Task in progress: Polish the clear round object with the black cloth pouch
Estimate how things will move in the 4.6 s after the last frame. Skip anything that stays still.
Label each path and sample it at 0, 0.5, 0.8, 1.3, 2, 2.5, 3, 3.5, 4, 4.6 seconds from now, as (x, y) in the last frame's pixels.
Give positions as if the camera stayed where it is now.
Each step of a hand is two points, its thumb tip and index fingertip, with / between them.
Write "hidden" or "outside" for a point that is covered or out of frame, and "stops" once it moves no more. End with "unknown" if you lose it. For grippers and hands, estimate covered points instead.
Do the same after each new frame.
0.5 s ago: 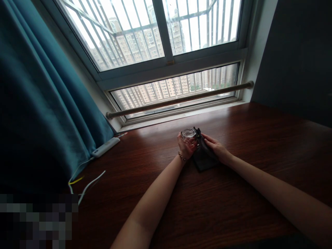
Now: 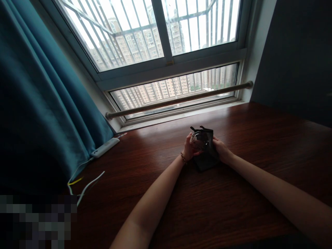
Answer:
clear round glass dish: (200, 140) (202, 141) (202, 142) (202, 142) (191, 134) (197, 136) (197, 135) (199, 136) (203, 139) (189, 135)
left hand: (191, 133)/(204, 143) (198, 137)/(202, 147) (201, 137)/(201, 147) (209, 144)/(204, 142) (200, 139)/(186, 131) (207, 141)/(190, 130) (206, 142)/(194, 132) (203, 139)/(195, 133) (211, 146)/(200, 133) (181, 133)/(194, 134)
right hand: (206, 140)/(202, 135) (207, 138)/(203, 134) (206, 138)/(202, 133) (209, 136)/(204, 134) (202, 142)/(198, 139) (207, 138)/(204, 134) (207, 137)/(207, 130) (208, 137)/(206, 134) (212, 133)/(211, 131) (208, 137)/(206, 135)

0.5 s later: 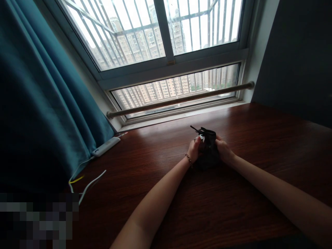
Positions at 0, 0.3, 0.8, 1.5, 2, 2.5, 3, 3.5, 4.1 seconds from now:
clear round glass dish: (203, 141) (203, 142) (203, 142) (193, 134) (198, 136) (198, 135) (200, 136) (204, 139) (190, 134)
left hand: (199, 137)/(203, 147) (202, 137)/(202, 147) (210, 144)/(205, 142) (201, 139)/(187, 131) (208, 141)/(191, 130) (207, 142)/(195, 132) (204, 139)/(196, 133) (212, 146)/(201, 133) (182, 133)/(195, 134)
right hand: (209, 138)/(204, 134) (208, 138)/(203, 133) (210, 136)/(205, 134) (203, 141)/(199, 138) (208, 138)/(205, 134) (209, 136)/(208, 129) (209, 137)/(207, 134) (213, 133)/(212, 131) (209, 137)/(207, 135)

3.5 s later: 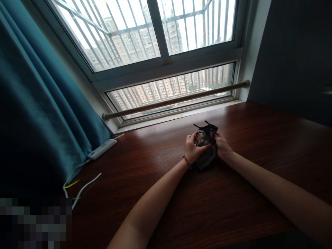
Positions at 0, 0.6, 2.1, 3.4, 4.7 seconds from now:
clear round glass dish: (201, 139) (187, 134) hidden (190, 139) (188, 139)
left hand: (209, 146)/(198, 132) (179, 133)/(192, 134) unknown
right hand: (209, 133)/(209, 131) (205, 137)/(204, 135) (205, 136)/(203, 135) (203, 138)/(200, 134) (203, 139)/(200, 136)

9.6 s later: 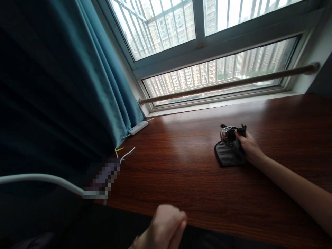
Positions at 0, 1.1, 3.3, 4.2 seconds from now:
clear round glass dish: (228, 136) (228, 135) (223, 133) (220, 130)
left hand: (180, 225)/(187, 226) (232, 142)/(226, 131) (231, 144)/(221, 127) (221, 131)/(217, 129)
right hand: (234, 131)/(233, 130) (249, 126)/(246, 137) unknown

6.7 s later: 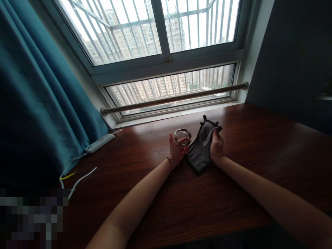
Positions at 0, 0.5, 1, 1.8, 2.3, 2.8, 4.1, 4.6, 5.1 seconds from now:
clear round glass dish: (182, 138) hidden hidden (181, 138) (180, 139) (180, 139) (185, 140) (189, 142) (195, 143)
black cloth pouch: (202, 147) (190, 146) (194, 140) (202, 142) (194, 136) (193, 137) (195, 136) (194, 135) (196, 137)
right hand: (215, 129)/(208, 128) (186, 160)/(177, 153) (189, 149)/(185, 138) (191, 150)/(191, 153) (196, 142)/(191, 139) (195, 141)/(191, 141) (197, 139)/(193, 136) (198, 138)/(194, 135) (200, 136)/(197, 139)

